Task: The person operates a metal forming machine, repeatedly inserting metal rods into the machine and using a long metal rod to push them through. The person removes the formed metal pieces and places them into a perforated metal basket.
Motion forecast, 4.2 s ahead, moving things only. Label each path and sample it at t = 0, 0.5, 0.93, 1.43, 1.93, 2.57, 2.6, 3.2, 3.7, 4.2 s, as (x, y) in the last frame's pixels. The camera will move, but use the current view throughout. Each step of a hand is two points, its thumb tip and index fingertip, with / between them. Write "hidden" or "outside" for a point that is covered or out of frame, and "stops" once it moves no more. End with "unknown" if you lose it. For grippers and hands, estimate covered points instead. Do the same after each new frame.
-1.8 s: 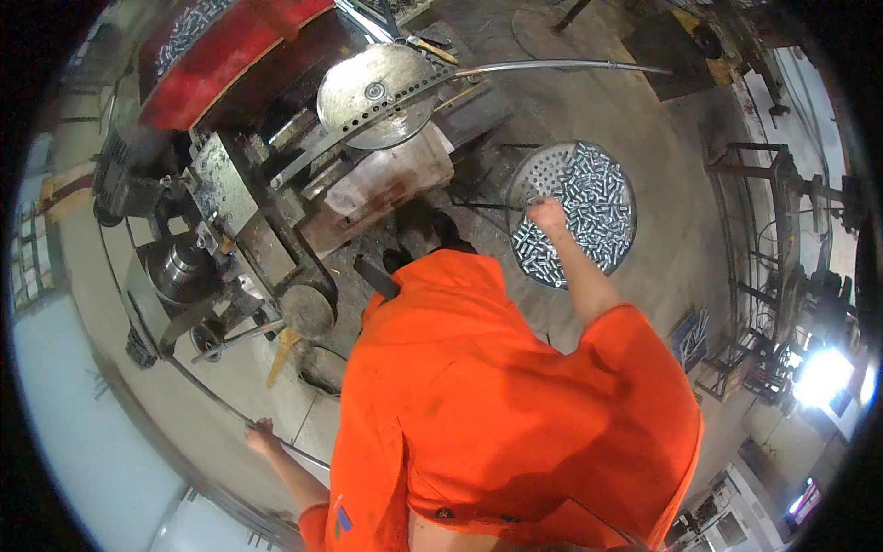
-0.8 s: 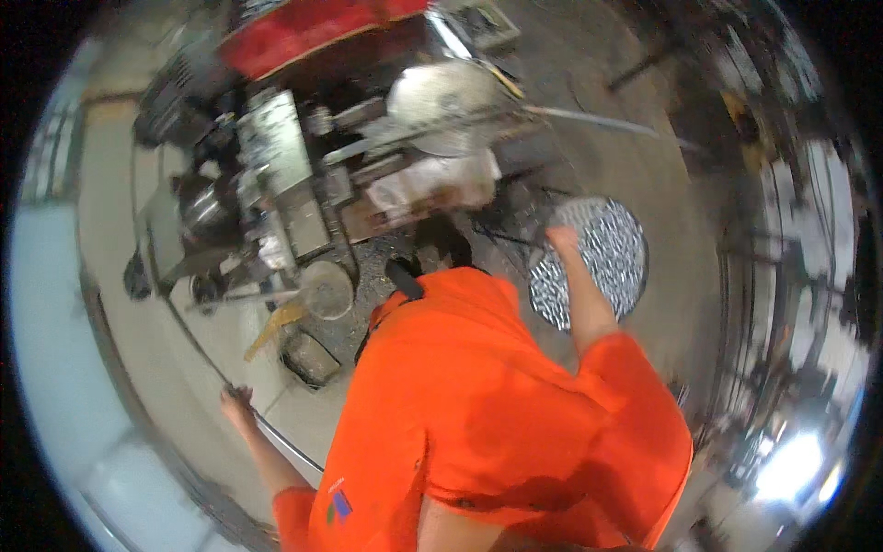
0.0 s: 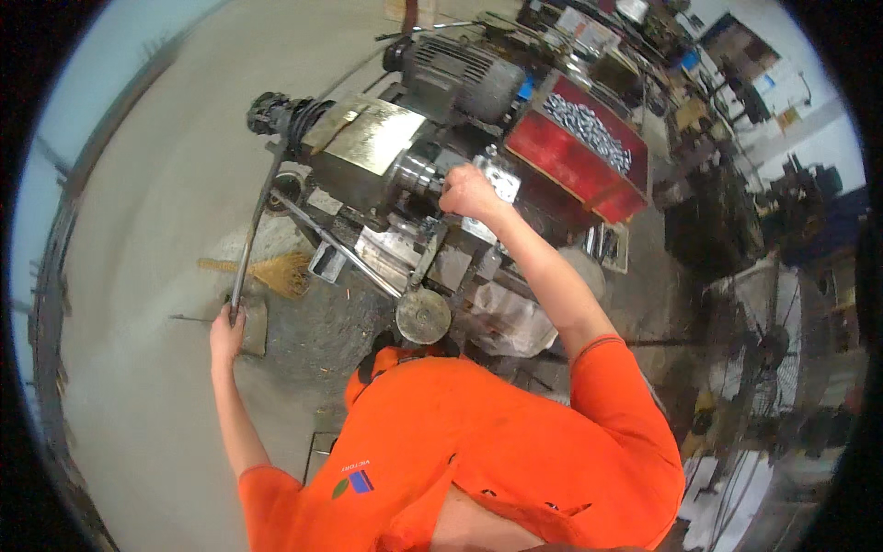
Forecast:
long steel clamping lever: (251, 237) (244, 255) (199, 244) (212, 234) stops
steel feed lever on large disc: (633, 362) (633, 362) (633, 362) (633, 362) (632, 359) (589, 389) (583, 393) (537, 385) (618, 368) (628, 372)
steel sliding tool block: (494, 196) (494, 196) (494, 196) (487, 201) (481, 211) (459, 201) (460, 200) (449, 198) (453, 206) (468, 220)
left hand: (240, 313)/(233, 311) (243, 324)/(236, 326) (184, 282)/(180, 276) (225, 243)/(221, 241) (310, 268)/(306, 262) (303, 220)/(300, 237) (306, 219)/(303, 238) (298, 216)/(298, 236) (315, 221)/(310, 246) (315, 266)/(305, 259)
right hand: (450, 201)/(451, 196) (436, 193)/(441, 189) (442, 195)/(447, 194) (469, 215)/(468, 195) (586, 325)/(594, 306) (592, 396)/(599, 394) (583, 403)/(590, 401) (524, 407)/(525, 411) (612, 370)/(628, 367) (528, 419)/(531, 415)

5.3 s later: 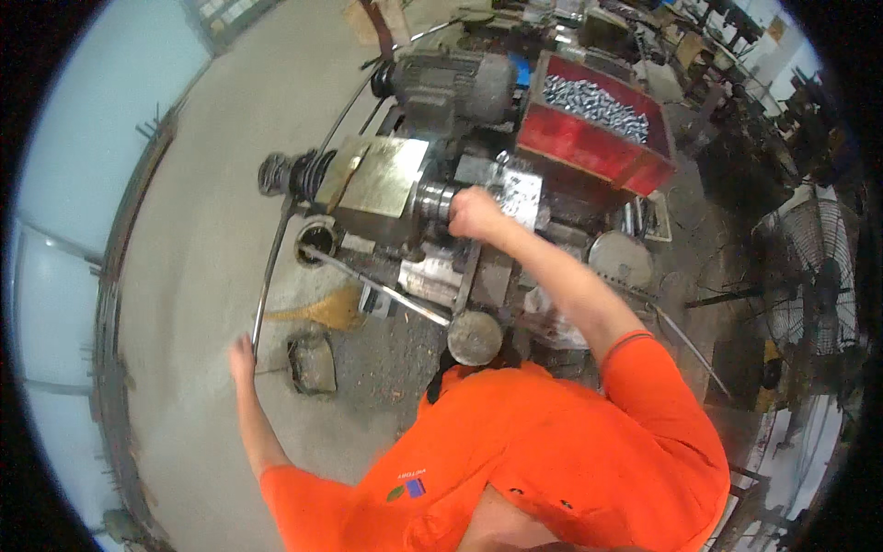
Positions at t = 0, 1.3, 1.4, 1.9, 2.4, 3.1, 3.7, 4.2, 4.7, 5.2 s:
long steel clamping lever: (265, 290) (271, 266) (271, 264) (277, 303) (286, 294) (294, 300) (249, 299) (253, 309) stops
steel feed lever on large disc: (690, 345) (690, 345) (690, 345) (690, 345) (690, 345) (690, 345) (690, 345) (690, 345) (690, 343) (657, 368)
steel sliding tool block: (513, 200) (514, 206) (514, 206) (514, 206) (514, 206) (514, 206) (514, 206) (520, 212) (505, 216) (490, 211)
small metal cylinder: hidden hidden (617, 411) (604, 404) (637, 333) (459, 199) (479, 201) (467, 202) (456, 203) (456, 203)
left hand: (246, 332)/(248, 341) (265, 311)/(268, 312) (262, 304)/(268, 309) (283, 317)/(276, 320) (296, 326)/(293, 330) (308, 372)/(299, 372) (239, 334)/(233, 330) (339, 310)/(335, 309) (353, 303)/(345, 300) (348, 266)/(351, 282)
right hand: (459, 227)/(460, 219) (591, 425)/(597, 421) (603, 423)/(608, 419) (602, 405)/(607, 405) (637, 342)/(634, 334) (461, 213)/(464, 209) (474, 212)/(478, 206) (541, 261)/(536, 247) (667, 333)/(676, 316) (656, 383)/(662, 380)

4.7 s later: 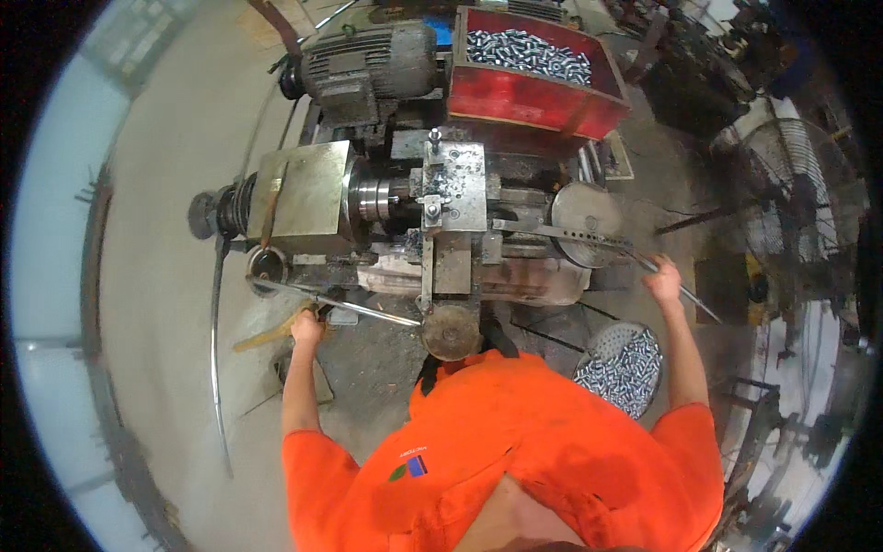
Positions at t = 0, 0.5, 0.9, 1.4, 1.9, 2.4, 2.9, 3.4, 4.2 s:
long steel clamping lever: (215, 352) (215, 352) (215, 352) (215, 352) (215, 352) (215, 352) (215, 352) (238, 356) (246, 337)
steel feed lever on large disc: (673, 283) (643, 311) (599, 330) (632, 317) (675, 279) stops
left hand: (322, 314)/(314, 313) (306, 282)/(314, 296) (303, 283)/(309, 294) (299, 284)/(310, 302) (302, 300)/(305, 306) (355, 309)/(348, 308) (347, 325)/(337, 325) (245, 412)/(253, 419) (266, 353)/(264, 358)
right hand: (648, 277)/(655, 257) (646, 326)/(651, 321) (590, 355)/(592, 354) (631, 331)/(639, 326) (616, 304)/(637, 283) (594, 365)/(594, 361) (550, 238)/(547, 217) (400, 218)/(401, 208) (565, 254)/(568, 228)

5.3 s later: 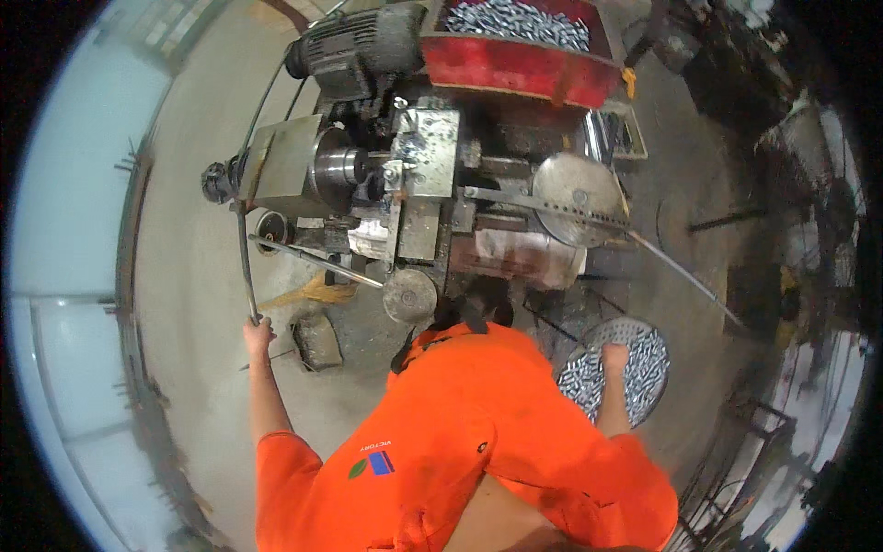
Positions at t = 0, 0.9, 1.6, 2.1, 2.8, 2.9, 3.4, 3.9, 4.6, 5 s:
long steel clamping lever: (248, 287) (260, 288) (238, 286) (231, 307) stops
steel feed lever on large disc: (686, 275) (686, 275) (686, 275) (686, 275) (685, 276) (678, 282) (590, 319) (631, 308) (681, 283) (681, 283)
steel sliding tool block: (428, 153) (428, 153) (428, 153) (428, 153) (449, 156) (437, 154) (436, 154) (429, 156) (456, 158) (456, 158)
small metal cylinder: (610, 348) (374, 159) (386, 153) (380, 155) (371, 157) stops
left hand: (266, 319)/(261, 317) (283, 344)/(270, 337) (230, 337)/(225, 333) (350, 281)/(340, 272) (287, 256)/(288, 260) (286, 247)/(293, 257) (299, 241)/(298, 243) (297, 249)/(301, 260) (339, 277)/(331, 270) (356, 279)/(349, 274)
right hand: (611, 345)/(610, 347) (386, 168)/(389, 163) (394, 163)/(403, 157) (481, 237)/(477, 211) (673, 283)/(684, 270) (667, 290)/(678, 284) (577, 343)/(583, 341) (630, 329)/(640, 331) (603, 343)/(612, 333) (588, 360)/(593, 354)

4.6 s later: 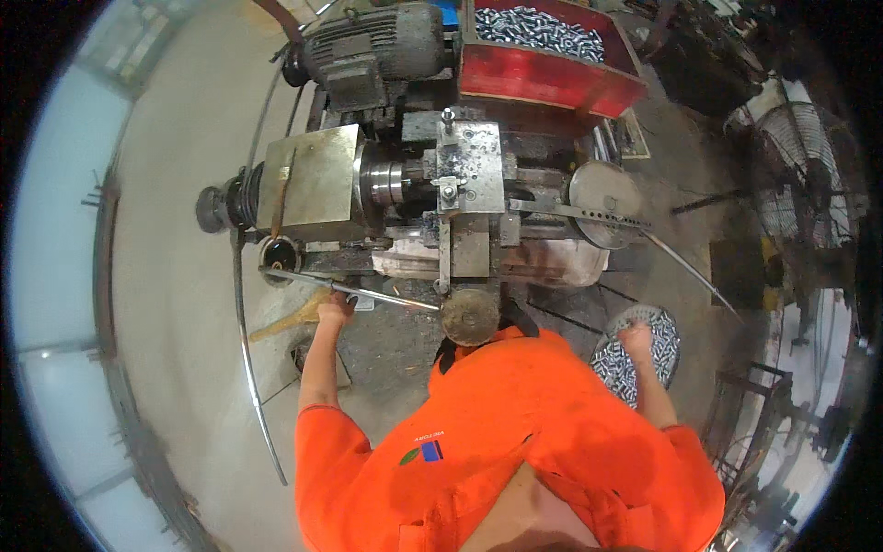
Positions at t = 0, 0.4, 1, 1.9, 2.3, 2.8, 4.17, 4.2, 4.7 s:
long steel clamping lever: (246, 351) (246, 351) (246, 351) (268, 324) (246, 306) (239, 303) (238, 310) stops
steel sliding tool block: (470, 167) (470, 167) (490, 151) (476, 162) stops
left hand: (354, 299)/(342, 293) (368, 299)/(358, 295) (240, 326)/(236, 322) (288, 344)/(285, 343) (277, 345)/(277, 346) (273, 351)/(268, 350) stops
right hand: (624, 332)/(630, 322) (613, 350)/(616, 344) (442, 194)/(435, 185) (556, 175)/(550, 130) (624, 367)/(633, 356) (607, 352)/(611, 351) (605, 354)/(606, 352) (605, 354)/(606, 352) (618, 334)/(612, 331)

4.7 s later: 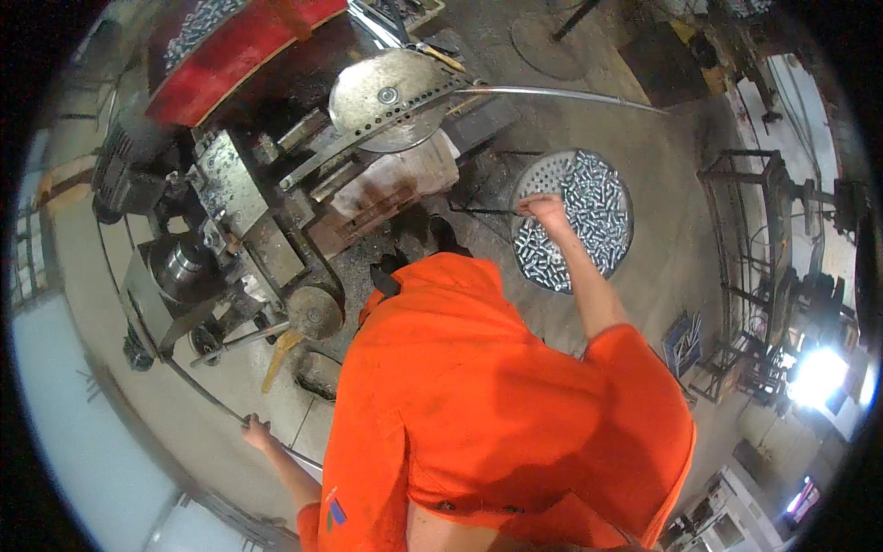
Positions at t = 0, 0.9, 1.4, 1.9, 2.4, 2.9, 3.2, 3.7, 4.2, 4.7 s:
long steel clamping lever: (212, 400) (232, 393) (242, 391) (236, 411) (228, 420) stops
steel feed lever on large disc: (568, 94) (568, 94) (568, 94) (568, 94) (568, 94) (567, 92) (574, 92) (514, 183) (511, 176) (572, 93)
steel sliding tool block: (229, 184) (229, 184) (229, 184) (229, 184) (251, 167) (270, 157) (267, 165) (249, 176) (236, 187) (229, 186)
small metal cylinder: (521, 207) (200, 239) (197, 241) (201, 229) (198, 232) stops
left hand: (254, 415)/(251, 414) (298, 428)/(300, 431) (297, 425)/(301, 430) (270, 455)/(260, 453) (268, 353)/(263, 354) (272, 333)/(265, 330) (242, 355)/(245, 353) (229, 334)/(238, 336) (228, 335)/(247, 342) (231, 346)/(246, 341)
right hand: (527, 207)/(521, 206) (214, 235)/(213, 225) (216, 239)/(215, 234) (214, 229)/(218, 219) (255, 214)/(240, 202) (500, 114)/(495, 92) (566, 105)/(572, 91) (519, 222)/(525, 216) (524, 211)/(531, 206) (520, 119)/(530, 81)

